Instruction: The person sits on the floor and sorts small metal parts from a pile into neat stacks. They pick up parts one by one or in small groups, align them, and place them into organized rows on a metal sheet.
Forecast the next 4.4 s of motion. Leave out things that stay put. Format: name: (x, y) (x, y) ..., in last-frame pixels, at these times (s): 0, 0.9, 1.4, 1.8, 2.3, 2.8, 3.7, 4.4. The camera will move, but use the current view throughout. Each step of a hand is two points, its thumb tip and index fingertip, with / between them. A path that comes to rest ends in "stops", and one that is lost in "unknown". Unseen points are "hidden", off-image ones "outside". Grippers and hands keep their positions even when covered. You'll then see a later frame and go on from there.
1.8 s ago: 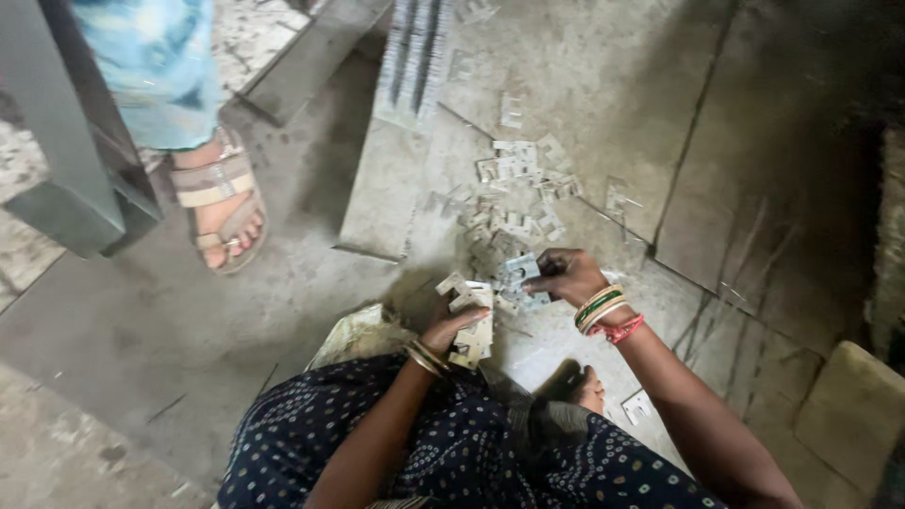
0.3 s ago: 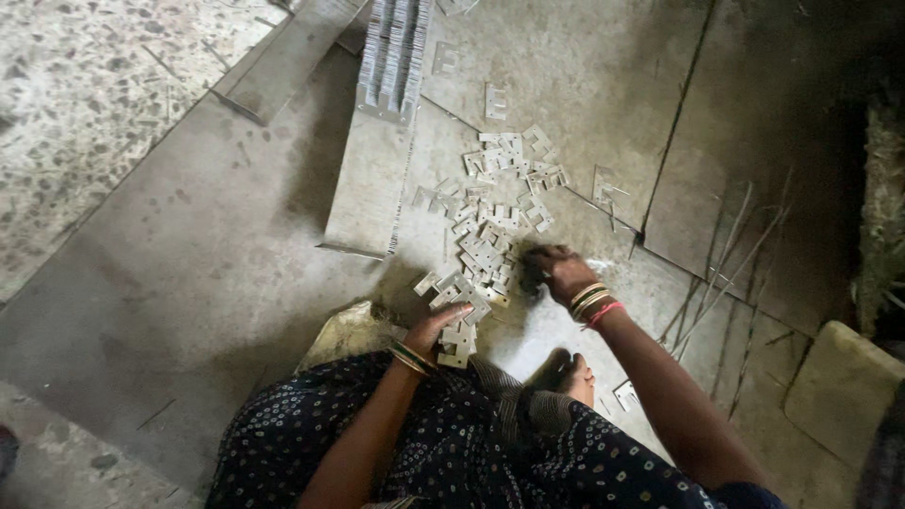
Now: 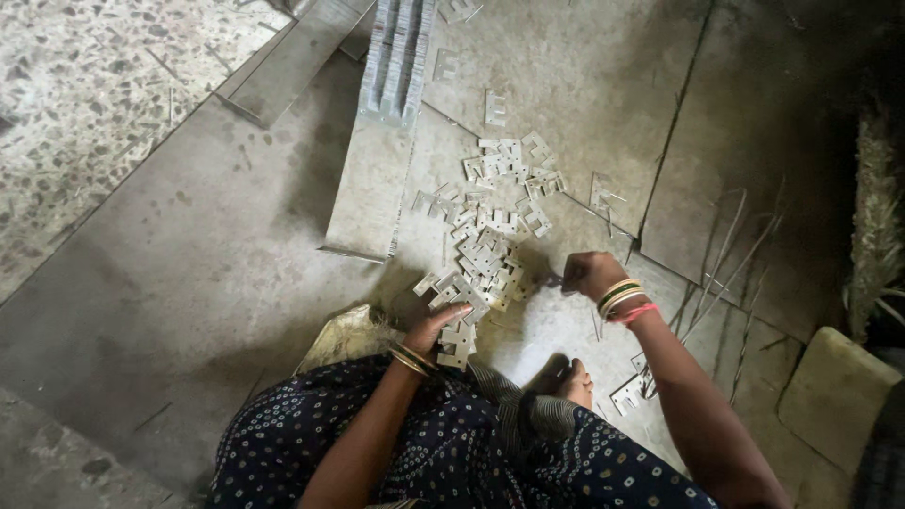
stack of E-shaped metal plates: (455, 322) (456, 334) (461, 308) (430, 180) (406, 206) (401, 209) (377, 205) (374, 209)
left hand: (463, 309)/(474, 310) (462, 306)/(476, 298) (473, 293)/(468, 263) (410, 214)/(420, 156) (379, 238)/(388, 202) (389, 238)/(391, 186) (323, 147)/(366, 156) (301, 137)/(353, 127)
right hand: (563, 283)/(561, 272) (541, 159)/(538, 150) (510, 233)/(505, 217) (454, 239)/(475, 198) (393, 253)/(428, 173) (398, 238)/(419, 168) (376, 234)/(408, 159) (373, 242)/(407, 158)

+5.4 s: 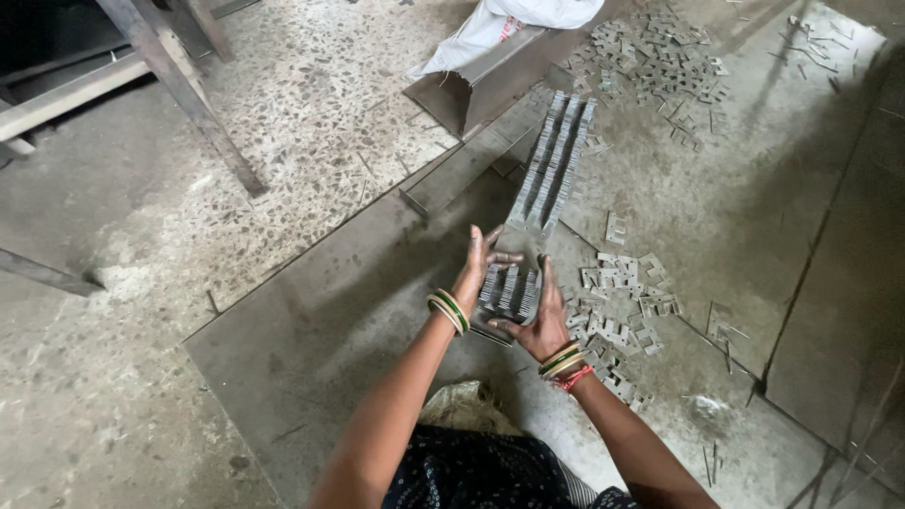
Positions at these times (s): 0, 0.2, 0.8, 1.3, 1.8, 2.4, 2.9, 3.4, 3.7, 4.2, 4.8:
stack of E-shaped metal plates: (511, 291) (508, 290) (521, 236) stops
left hand: (472, 230)/(505, 230) (479, 235)/(495, 226) (510, 259)/(489, 220) (561, 436)/(559, 426) (522, 364)/(542, 368) (518, 363)/(542, 374) (537, 380)/(541, 368) (534, 382)/(535, 367) (537, 378)/(538, 361) (534, 376)/(536, 365) (537, 378)/(541, 370)
right hand: (492, 323)/(545, 257) (495, 316)/(515, 259) (545, 268)/(580, 216) (611, 361)/(614, 342) (590, 360)/(596, 353) (610, 383)/(596, 352) (622, 398)/(609, 378) (600, 381)/(579, 353) (601, 371)/(596, 356) (598, 387)/(604, 381) (597, 417)/(594, 400)

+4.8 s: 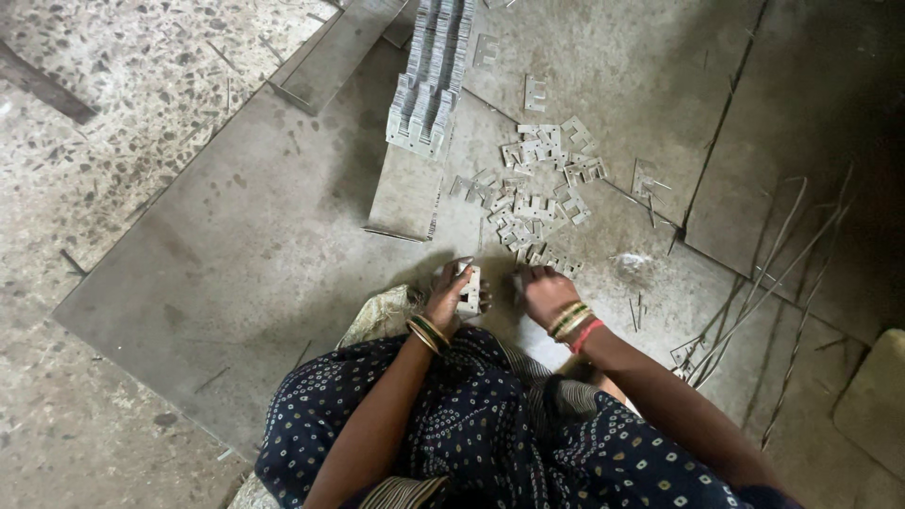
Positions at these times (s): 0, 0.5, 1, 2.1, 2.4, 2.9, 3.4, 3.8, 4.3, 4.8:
left hand: (467, 269)/(472, 260) (465, 266)/(481, 266) (464, 264)/(484, 282) (478, 273)/(483, 267) (474, 275)/(479, 267) (465, 268)/(478, 271) (446, 267)/(475, 283) (432, 260)/(472, 264) (444, 261)/(472, 277) (444, 257)/(474, 277)
right hand: (531, 293)/(527, 278) (553, 292)/(545, 262) (537, 293)/(521, 281) (548, 268)/(546, 246) (563, 271)/(567, 259) (539, 280)/(539, 261) (494, 230)/(487, 191) (534, 277)/(529, 241) (529, 253)/(526, 232) (520, 248)/(528, 241)

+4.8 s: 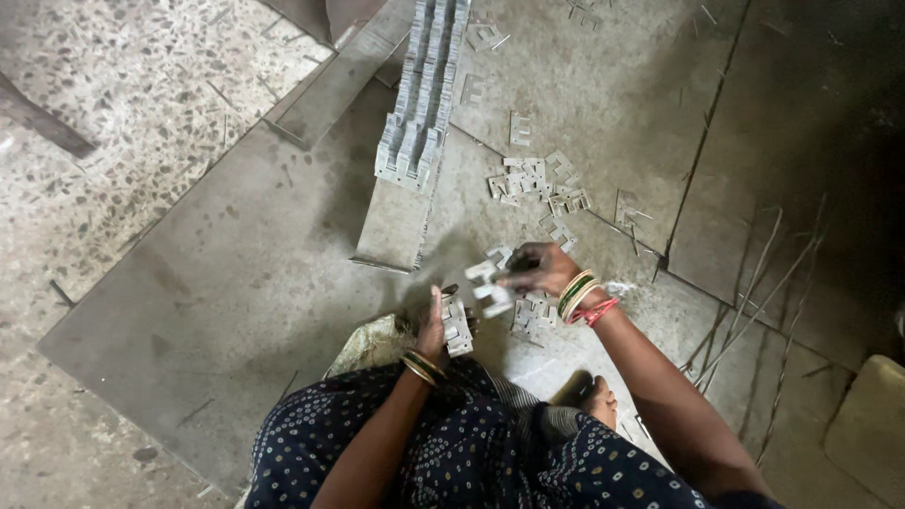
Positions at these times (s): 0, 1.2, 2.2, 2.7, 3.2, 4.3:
left hand: (432, 286)/(462, 306) (468, 302)/(473, 293) (439, 282)/(477, 299) (443, 289)/(473, 303) (465, 302)/(473, 308) (461, 305)/(459, 297)
right hand: (507, 278)/(514, 270) (536, 313)/(564, 286) (549, 331)/(539, 307) (554, 306)/(546, 275) (533, 299)/(533, 278) (538, 286)/(550, 270)

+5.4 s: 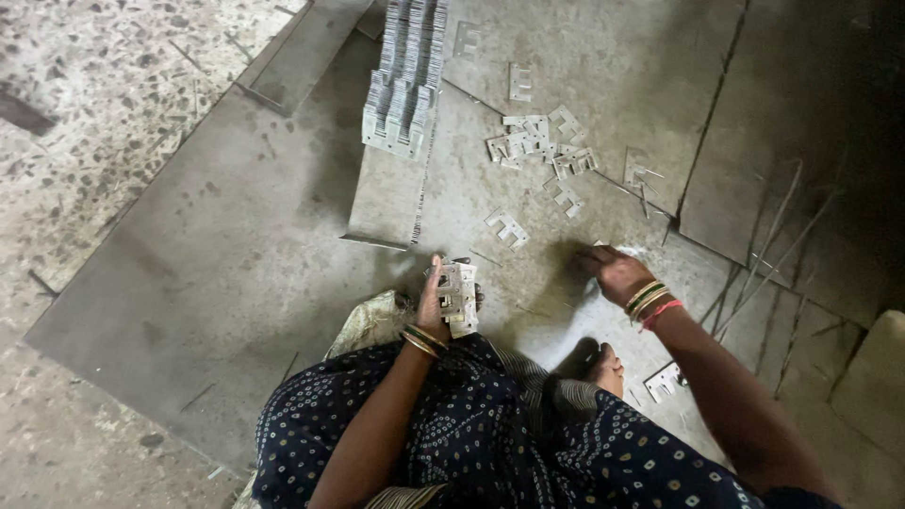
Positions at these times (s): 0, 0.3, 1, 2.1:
left hand: (433, 258)/(464, 262) (432, 260)/(464, 261) (448, 277)/(451, 270) (445, 273)/(457, 278)
right hand: (600, 274)/(577, 255) (580, 267)/(577, 236) (504, 230)/(513, 219) (553, 248)/(607, 217)

